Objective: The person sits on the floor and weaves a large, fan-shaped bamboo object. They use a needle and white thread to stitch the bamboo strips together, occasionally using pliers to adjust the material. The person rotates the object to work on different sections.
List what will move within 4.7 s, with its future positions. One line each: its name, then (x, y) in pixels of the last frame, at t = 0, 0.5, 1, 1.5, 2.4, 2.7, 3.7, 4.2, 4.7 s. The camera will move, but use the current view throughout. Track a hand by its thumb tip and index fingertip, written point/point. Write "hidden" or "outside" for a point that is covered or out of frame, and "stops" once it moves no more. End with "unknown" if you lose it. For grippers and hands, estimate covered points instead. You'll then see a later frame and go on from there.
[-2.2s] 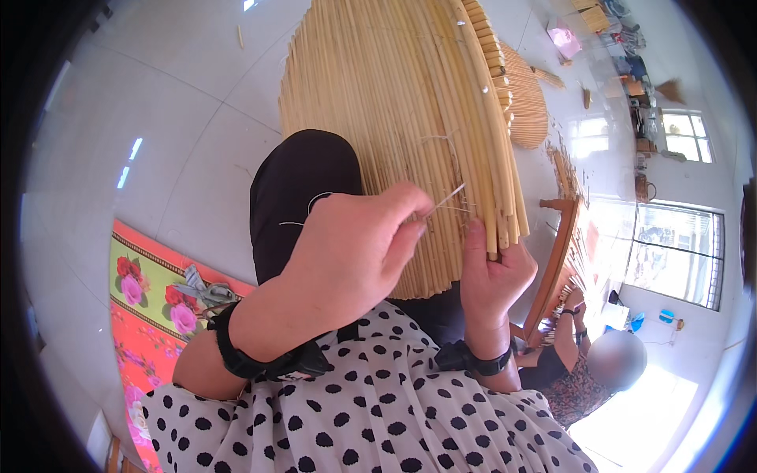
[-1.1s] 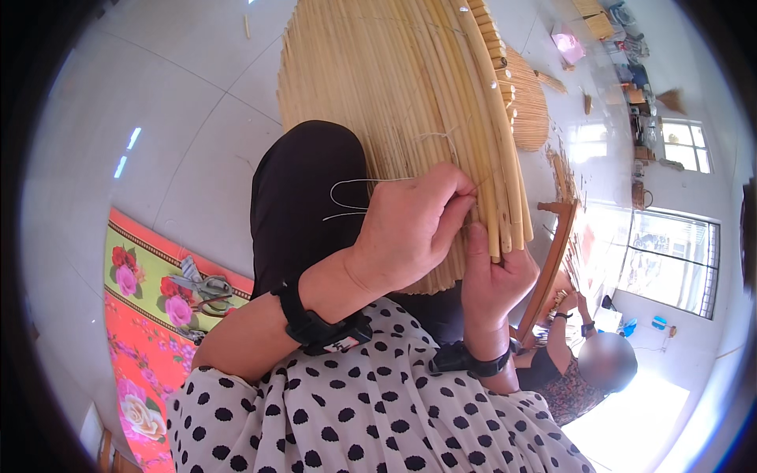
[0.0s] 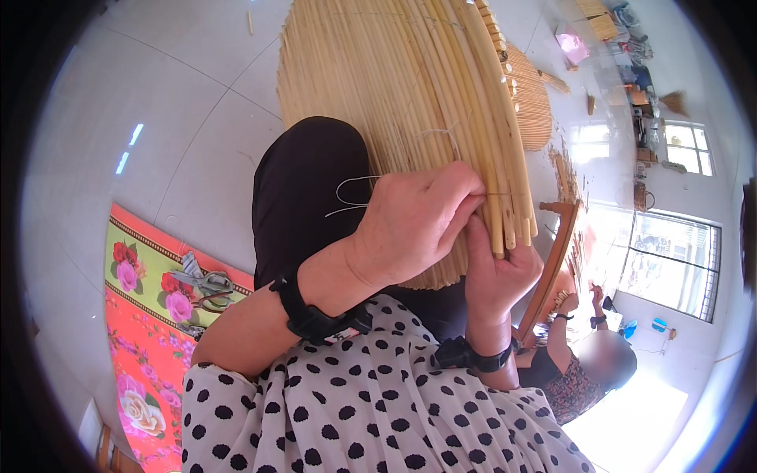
large round bamboo mat: (409, 115) (410, 117) (409, 118) (409, 117) (393, 117) (356, 111) (388, 112) (385, 111) (358, 117)
needle with white thread: (492, 194) (447, 178) (458, 222) (459, 222) (412, 240) (392, 247) (445, 204) (445, 207) (396, 247)
left hand: (478, 200)/(469, 191) (432, 193)/(434, 187) (425, 236)/(436, 221) (425, 235)/(435, 223) (397, 248)/(409, 241) (359, 260)/(380, 245) (406, 233)/(414, 224) (406, 233)/(412, 227) (364, 255)/(380, 242)
right hand: (468, 217)/(491, 198) (473, 215)/(489, 203) (473, 217)/(488, 205) (468, 217)/(486, 208) (450, 233)/(470, 217) (418, 243)/(439, 215) (460, 207)/(477, 200) (457, 209)/(474, 202) (420, 245)/(439, 219)

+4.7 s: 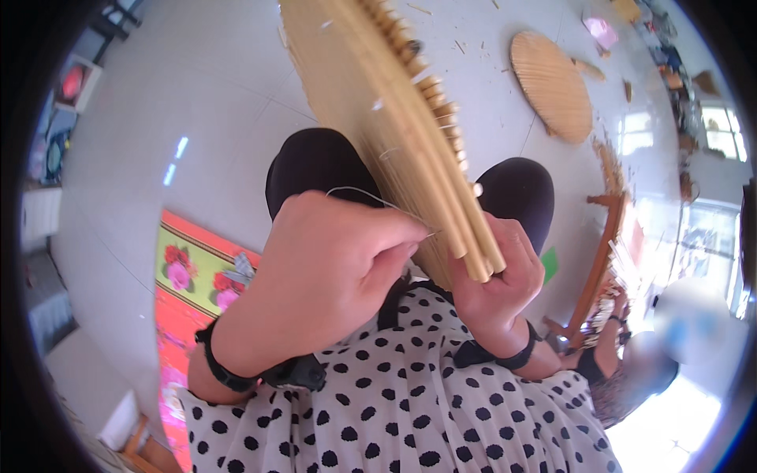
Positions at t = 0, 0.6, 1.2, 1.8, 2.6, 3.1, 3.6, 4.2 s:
large round bamboo mat: (390, 118) (346, 131) (348, 132) (354, 133) (358, 136) (358, 138) (358, 142) (351, 147)
left hand: (401, 242)/(415, 230) (304, 267)/(314, 252) (291, 286)/(299, 272) (295, 280)/(303, 264) (312, 295)/(302, 249) (313, 292)/(304, 253) (313, 295)/(291, 253) (314, 266)/(285, 203)
right hand: (457, 235)/(472, 208) (416, 318)/(402, 224) (401, 277)/(392, 236) (400, 276)/(393, 236) (402, 283)/(398, 235) (405, 278)/(398, 238) (409, 284)/(399, 237) (385, 318)/(397, 234)

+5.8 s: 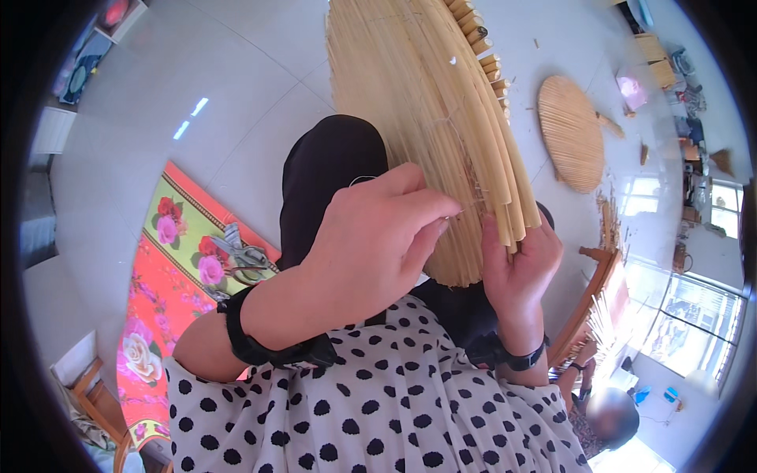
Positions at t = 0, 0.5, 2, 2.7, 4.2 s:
large round bamboo mat: (428, 124) (438, 106) (440, 111) (419, 119) (360, 134)
needle with white thread: (462, 209) (473, 190) (494, 183) (461, 211) hidden
left hand: (431, 219)/(450, 207) (440, 197)/(456, 189) (458, 194)/(471, 186) (429, 215)/(449, 207) (291, 270)/(297, 222)
right hand: (486, 218)/(494, 196) (506, 193)/(511, 183) (507, 202)/(513, 190) (463, 241)/(478, 201) (368, 323)/(387, 228)

